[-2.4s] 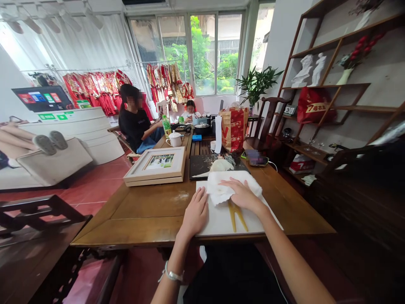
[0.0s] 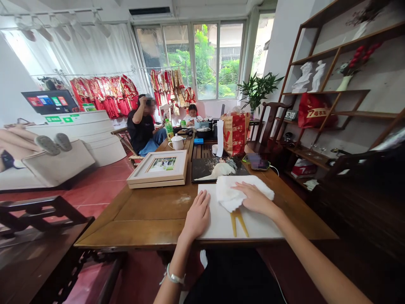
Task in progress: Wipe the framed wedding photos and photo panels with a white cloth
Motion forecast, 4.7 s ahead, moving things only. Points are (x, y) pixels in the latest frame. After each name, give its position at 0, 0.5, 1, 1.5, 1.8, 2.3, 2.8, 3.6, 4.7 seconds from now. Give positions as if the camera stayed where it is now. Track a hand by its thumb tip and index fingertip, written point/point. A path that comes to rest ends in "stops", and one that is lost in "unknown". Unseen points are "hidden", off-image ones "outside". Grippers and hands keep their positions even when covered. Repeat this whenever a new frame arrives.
white cloth: (242, 190) (228, 196) (229, 197) (242, 200) (240, 188) (248, 212) (248, 217) (250, 218) (248, 203)
right hand: (245, 201)/(231, 189) (243, 207)/(222, 198) (231, 218)/(216, 197) (246, 220)/(227, 198) (245, 204)/(232, 185) (262, 231)/(237, 205) (265, 241)/(235, 209) (266, 243)/(237, 209) (257, 225)/(235, 200)

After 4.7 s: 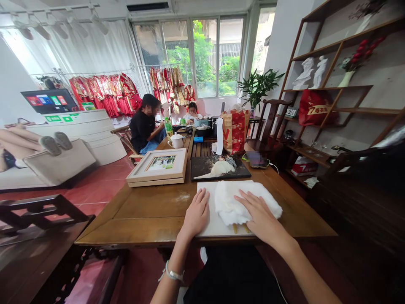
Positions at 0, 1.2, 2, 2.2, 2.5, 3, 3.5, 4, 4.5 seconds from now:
white cloth: (246, 201) (227, 189) (245, 196) (228, 187) (238, 226) (233, 186) (245, 220) (241, 193) (245, 197)
right hand: (255, 223)/(234, 198) (229, 201)/(213, 189) (247, 213)/(229, 195) (227, 201)/(214, 189) (251, 259)/(218, 231) (234, 199)/(220, 186) (259, 250)/(228, 217) (245, 211)/(231, 190) (251, 215)/(232, 194)

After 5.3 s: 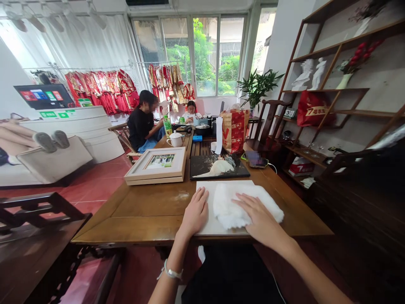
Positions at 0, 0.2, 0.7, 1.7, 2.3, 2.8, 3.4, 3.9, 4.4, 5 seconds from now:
white cloth: (246, 205) (223, 185) (240, 185) (234, 196) (237, 186) (246, 218) (244, 206) (240, 192) (246, 224) (239, 192)
right hand: (253, 225)/(231, 201) (221, 190)/(210, 183) (235, 187)/(227, 182) (235, 217)/(216, 198) (241, 201)/(225, 185) (265, 243)/(232, 216) (257, 229)/(230, 202) (250, 206)/(232, 185) (265, 248)/(239, 213) (254, 209)/(234, 188)

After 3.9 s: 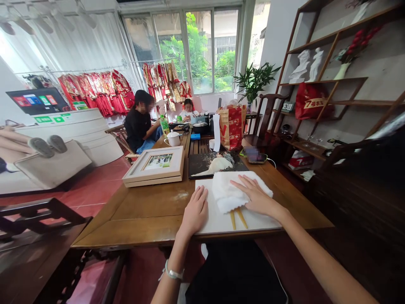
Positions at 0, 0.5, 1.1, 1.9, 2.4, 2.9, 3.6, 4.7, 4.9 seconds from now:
white cloth: (239, 189) (246, 221) (238, 190) (235, 188) (246, 196) (240, 214) (228, 185) (213, 181) (237, 179)
right hand: (249, 203)/(231, 183) (265, 244)/(238, 211) (254, 205)/(232, 185) (246, 200)/(229, 185) (255, 214)/(234, 191) (254, 239)/(219, 215) (230, 200)/(214, 187) (215, 189)/(208, 178) (235, 188)/(228, 177)

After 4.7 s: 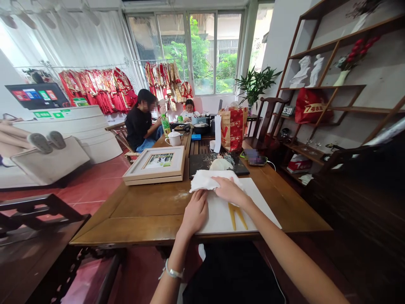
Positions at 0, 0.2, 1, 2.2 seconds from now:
white cloth: (214, 181) (238, 180) (244, 185) (284, 193)
left hand: (206, 201)/(210, 190) (206, 202)/(210, 191) (206, 201)/(209, 191) (232, 242)/(227, 209)
right hand: (216, 189)/(209, 178) (236, 189)/(229, 178) (251, 199)/(234, 184) (290, 195)/(285, 191)

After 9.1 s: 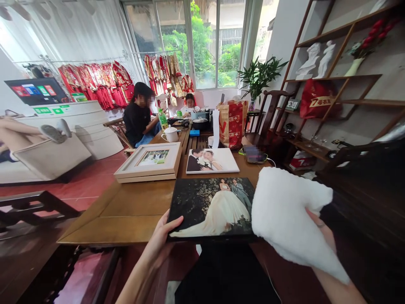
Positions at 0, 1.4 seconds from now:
left hand: (186, 218)/(185, 207) (187, 202)/(184, 208)

